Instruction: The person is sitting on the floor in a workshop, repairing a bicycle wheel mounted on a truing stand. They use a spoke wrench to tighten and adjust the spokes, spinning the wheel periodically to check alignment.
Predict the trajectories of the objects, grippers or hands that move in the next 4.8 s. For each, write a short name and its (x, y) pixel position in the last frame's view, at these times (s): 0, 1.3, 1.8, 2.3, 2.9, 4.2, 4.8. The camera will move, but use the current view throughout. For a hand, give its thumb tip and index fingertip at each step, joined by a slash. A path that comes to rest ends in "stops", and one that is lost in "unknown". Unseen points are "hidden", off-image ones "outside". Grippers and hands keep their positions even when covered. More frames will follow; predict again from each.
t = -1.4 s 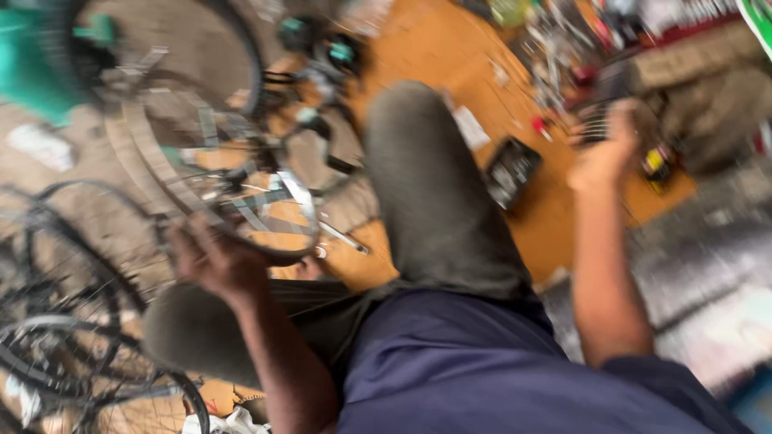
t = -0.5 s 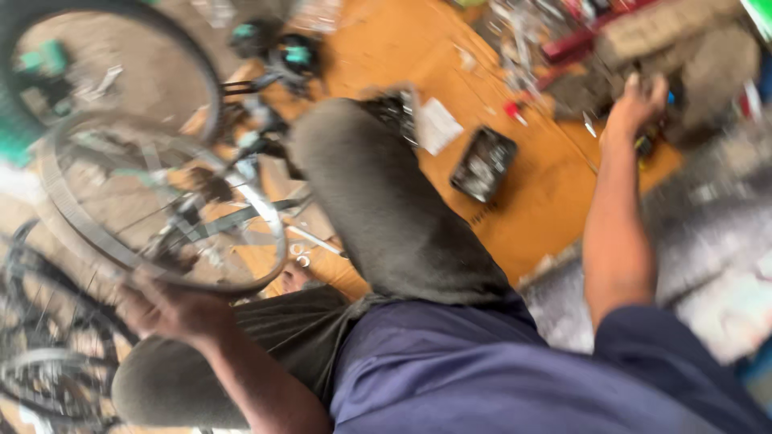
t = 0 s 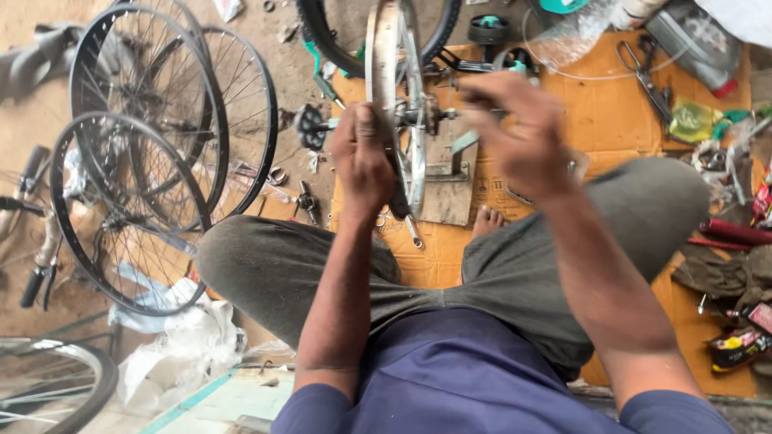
small silver spoked bicycle wheel: (396, 106) (411, 115) (413, 118) (415, 117) (413, 118) (403, 110) (407, 114)
small metal spoke wrench: hidden (451, 178) (440, 145) (443, 147) (441, 149) (442, 142) (440, 142)
left hand: (363, 109)/(382, 129) (377, 153)/(385, 169) (386, 183)/(385, 179) (399, 209)/(398, 185) (407, 212)/(404, 182) (404, 194)/(395, 182) (411, 210)/(409, 204)
right hand: (478, 110)/(477, 89) (453, 168)/(446, 160) (440, 141)/(447, 147) stops

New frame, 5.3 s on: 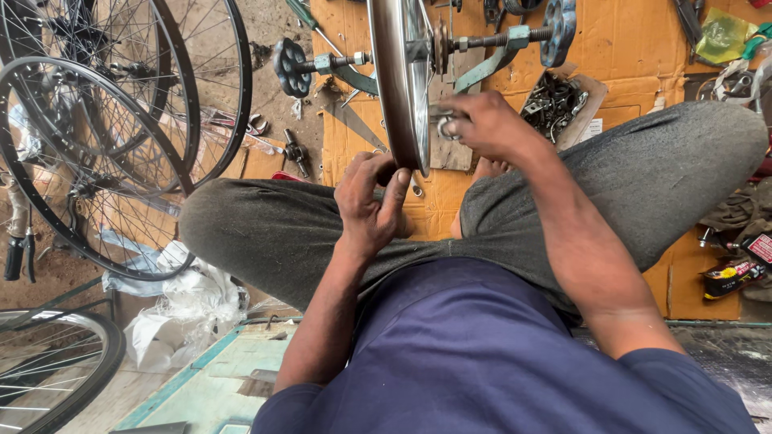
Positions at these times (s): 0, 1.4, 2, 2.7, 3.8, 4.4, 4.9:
small silver spoked bicycle wheel: (402, 60) (416, 65) (412, 62) (408, 61) (409, 57) (417, 55) (409, 63)
small metal spoke wrench: (446, 125) (430, 80) (425, 74) (425, 84) hidden hidden hidden
left hand: (407, 172)/(402, 163) (386, 50)/(385, 30) (364, 55)/(368, 35) (364, 57)/(374, 40) (381, 77)/(372, 41) (393, 87)/(383, 59) (363, 78)/(392, 82)
right hand: (453, 125)/(443, 109) (436, 85)/(419, 67) (434, 58)/(419, 71) (428, 99)/(421, 79) (411, 49)/(399, 41) (400, 69)/(391, 27) (381, 73)/(404, 62)

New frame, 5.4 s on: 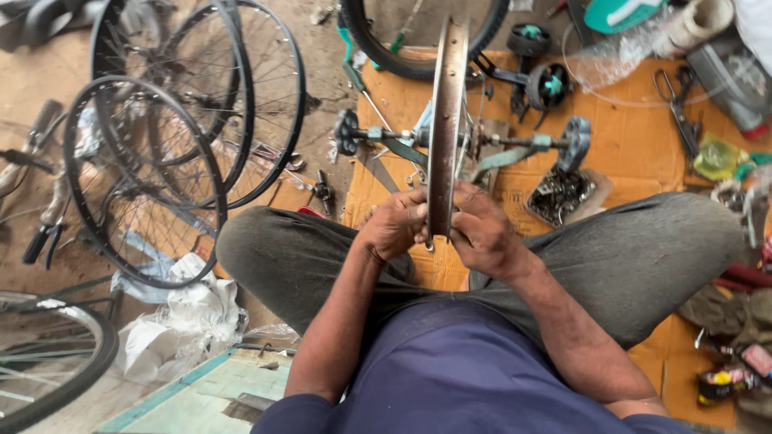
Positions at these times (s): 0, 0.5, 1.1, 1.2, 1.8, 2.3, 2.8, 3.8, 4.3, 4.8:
small silver spoked bicycle wheel: (446, 130) (441, 130) (442, 130) (441, 131) (443, 131) (431, 131) (441, 121) (451, 125) (445, 124) (452, 127)
small metal spoke wrench: hidden (458, 195) (455, 222) (453, 212) (465, 209) (463, 187) (458, 178) (462, 188) stops
left hand: (427, 205)/(441, 201) (462, 181)/(441, 183) (445, 197)/(445, 182) (456, 196)/(444, 184) (451, 201)/(457, 187) (462, 184)/(439, 182) (444, 181)/(446, 181) (443, 183)/(444, 181) (456, 188)/(437, 181) (453, 183)/(440, 181)
right hand: (447, 226)/(441, 217) (453, 219)/(458, 193) (450, 226)/(457, 218) (456, 218)/(462, 216) (464, 218)/(464, 212) (464, 186)/(454, 179) (458, 189)/(451, 175) (446, 196)/(450, 186) (458, 195)/(452, 184) (462, 191)/(454, 179)

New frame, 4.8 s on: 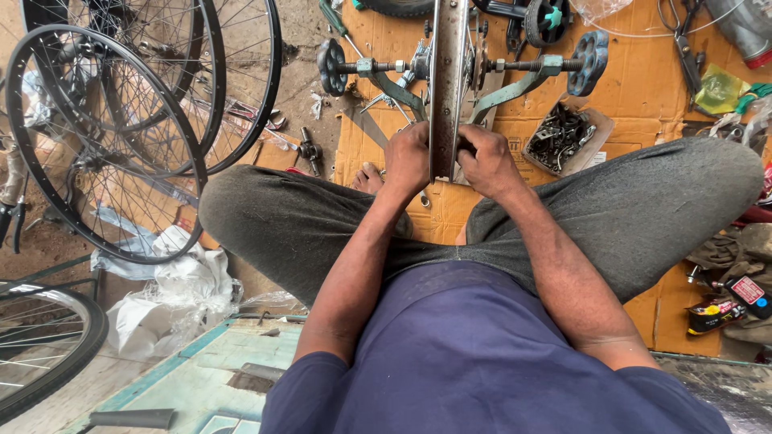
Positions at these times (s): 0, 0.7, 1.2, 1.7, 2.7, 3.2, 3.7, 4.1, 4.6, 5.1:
small silver spoked bicycle wheel: (448, 75) (451, 51) (459, 54) (460, 72) (457, 73) (443, 73) (448, 68) (455, 72) stops
left hand: (449, 138)/(435, 137) (434, 62)/(433, 58) (427, 29)/(422, 15) (458, 47)/(441, 27) (450, 27)/(430, 11) (434, 49)/(428, 19) (441, 54)/(429, 34) (451, 48)/(424, 25) (448, 45)/(432, 34) (455, 41)/(439, 32)
right hand: (459, 147)/(450, 134) (458, 71)/(441, 37) (448, 42)/(464, 33) (469, 63)/(466, 55) (463, 51)/(452, 36) (439, 74)/(425, 54) (441, 65)/(425, 57) (439, 74)/(443, 35) (448, 70)/(442, 33) (461, 38)/(451, 38)

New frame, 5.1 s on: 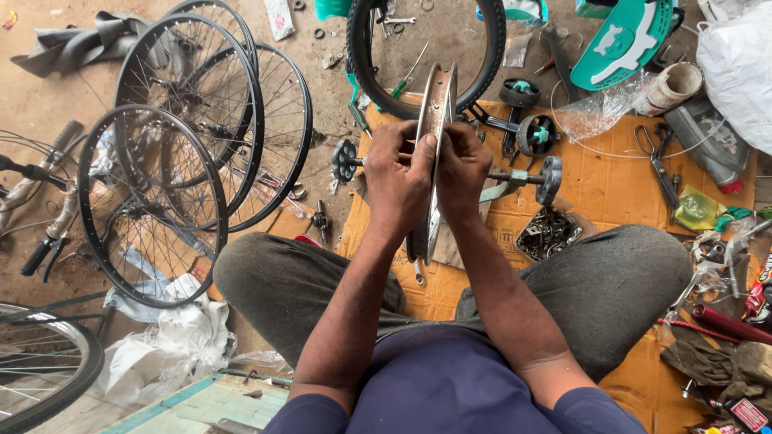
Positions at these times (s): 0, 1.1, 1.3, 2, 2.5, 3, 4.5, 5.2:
small silver spoked bicycle wheel: (433, 160) (436, 157) (434, 158) (433, 159) (433, 157) (433, 156) (435, 155) (439, 176)
left hand: (429, 136)/(420, 128) (432, 132)/(421, 121) (428, 133)/(419, 126) (429, 133)/(413, 111) (427, 138)/(419, 137) (427, 137)/(409, 141) (424, 128)/(438, 110) (444, 129)/(443, 113)
right hand: (441, 133)/(435, 132) (442, 128)/(426, 129) (444, 140)/(423, 139) (442, 138)/(425, 148) (430, 159)/(425, 138) (439, 135)/(425, 138) (462, 130)/(457, 122) (457, 141)/(461, 131)

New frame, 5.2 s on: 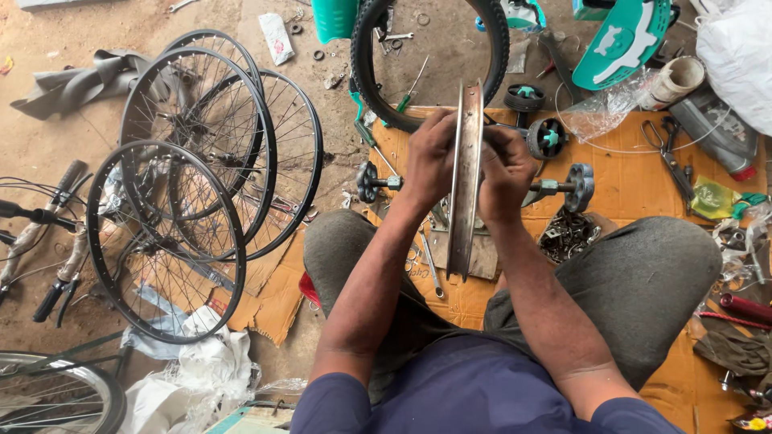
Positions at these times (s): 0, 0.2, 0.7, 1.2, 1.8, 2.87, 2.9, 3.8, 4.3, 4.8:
left hand: (470, 132)/(468, 117) (474, 128)/(468, 114) (476, 129)/(468, 115) (472, 135)/(468, 122) (475, 133)/(464, 126) (477, 142)/(471, 130) (476, 143)/(469, 130) (467, 164)/(485, 160) (457, 146)/(480, 143) (461, 147)/(484, 135)
right hand: (481, 143)/(484, 134) (479, 142)/(483, 134) (479, 142)/(484, 135) (478, 142)/(483, 133) (475, 145)/(482, 134) (485, 130)/(485, 126) (480, 132)/(480, 126) (481, 168)/(488, 167) (476, 154)/(483, 166) (481, 165)/(480, 163)

